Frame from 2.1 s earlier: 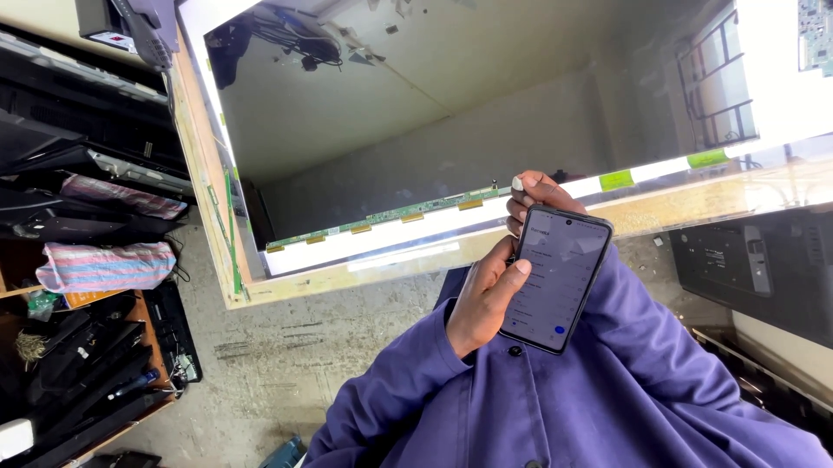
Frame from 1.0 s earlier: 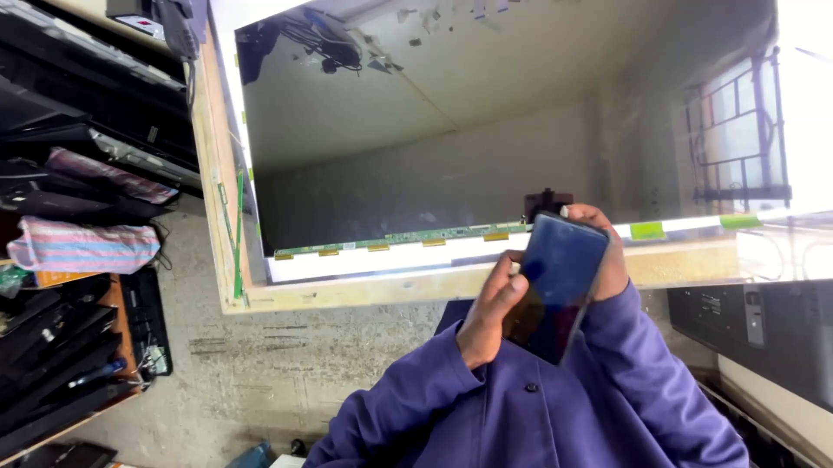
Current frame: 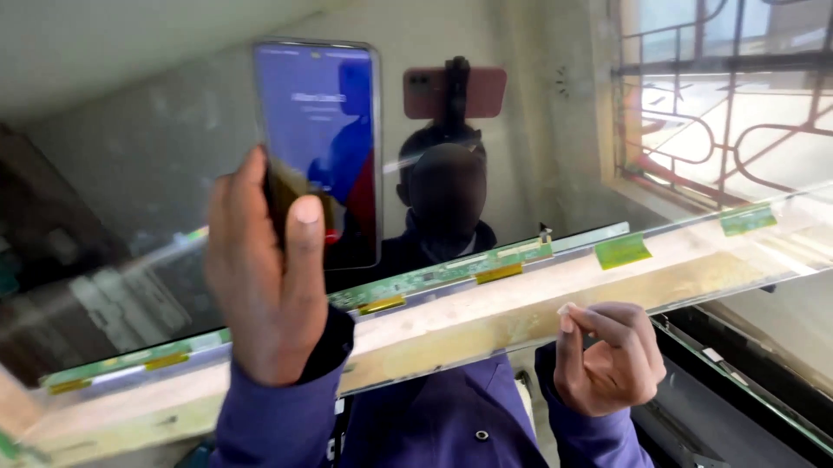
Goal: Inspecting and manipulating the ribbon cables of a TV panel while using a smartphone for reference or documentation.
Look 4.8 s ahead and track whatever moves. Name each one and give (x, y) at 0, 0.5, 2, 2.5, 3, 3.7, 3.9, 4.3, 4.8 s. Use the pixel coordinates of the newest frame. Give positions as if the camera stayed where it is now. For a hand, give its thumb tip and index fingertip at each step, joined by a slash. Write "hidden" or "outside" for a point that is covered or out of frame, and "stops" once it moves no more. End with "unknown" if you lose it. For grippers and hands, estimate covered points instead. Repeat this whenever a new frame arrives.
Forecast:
black smartphone: (319, 156) (332, 172) (344, 167) stops
small white cotton wad: (565, 311) (655, 287) (641, 330) hidden hidden (607, 271) (598, 271) (595, 272) (604, 277)
left hand: (305, 207)/(264, 150) (333, 257)/(258, 189) (572, 295)/(602, 264) (403, 326)/(409, 344) (545, 333)/(558, 306) (592, 272)/(601, 256) (596, 266)/(590, 259) stops
right hand: (573, 309)/(579, 310) (665, 285)/(663, 279) (648, 335)/(649, 318) unknown

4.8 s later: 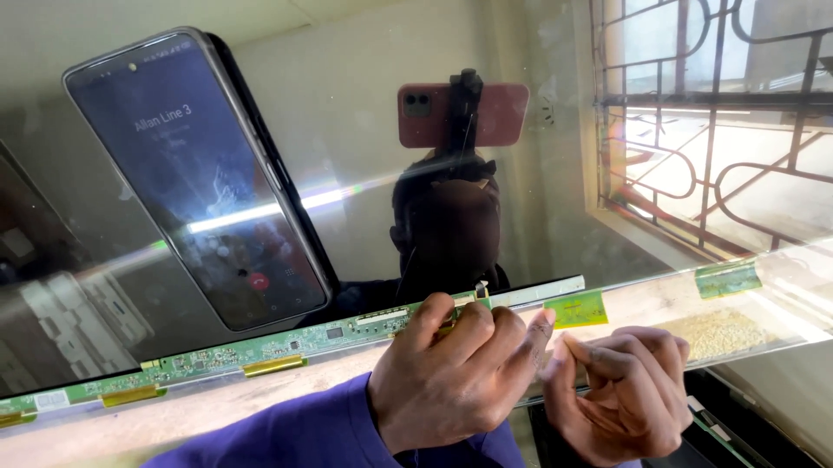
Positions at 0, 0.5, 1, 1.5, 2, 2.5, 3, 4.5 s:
left hand: (548, 333)/(543, 318) (554, 335)/(535, 334) (556, 331)/(532, 349) (560, 332)/(541, 339) (567, 336)/(559, 337) (574, 338)/(549, 342) (566, 336)/(554, 338) (565, 335)/(551, 339)
right hand: (564, 330)/(571, 364) (577, 332)/(579, 347) (567, 318)/(580, 354) (574, 317)/(580, 350) (589, 331)/(585, 352) (589, 333)/(587, 352) (577, 327)/(576, 342) (578, 328)/(581, 346)

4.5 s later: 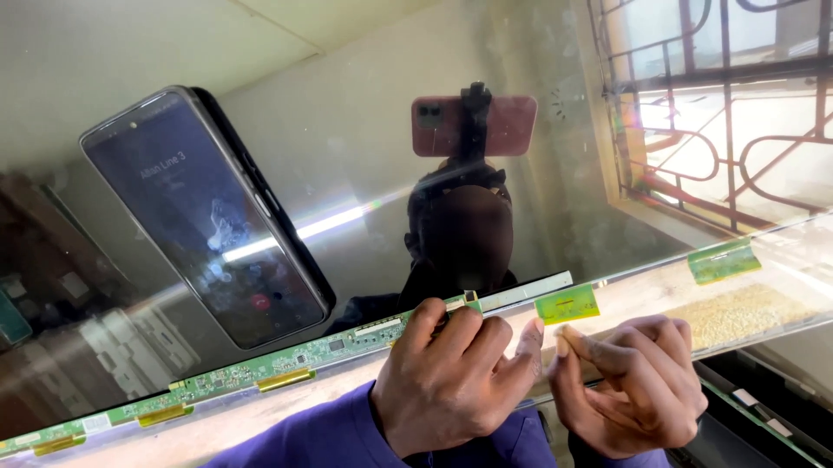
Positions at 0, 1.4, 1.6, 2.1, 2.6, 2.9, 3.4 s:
small white cotton wad: (560, 333) (570, 351) (553, 332) (553, 337) (548, 327) (548, 330) (553, 334)
left hand: (540, 330)/(530, 335) (529, 335)/(527, 337) (532, 332)/(524, 336) (539, 331)/(517, 347) (537, 330)/(516, 344) (536, 330)/(525, 334) (536, 330)/(539, 323)
right hand: (562, 323)/(567, 341) (579, 350)/(581, 345) (567, 326)/(564, 335) (561, 326)/(564, 336) (562, 321)/(561, 334) (568, 318)/(566, 330) (563, 324)/(571, 354)

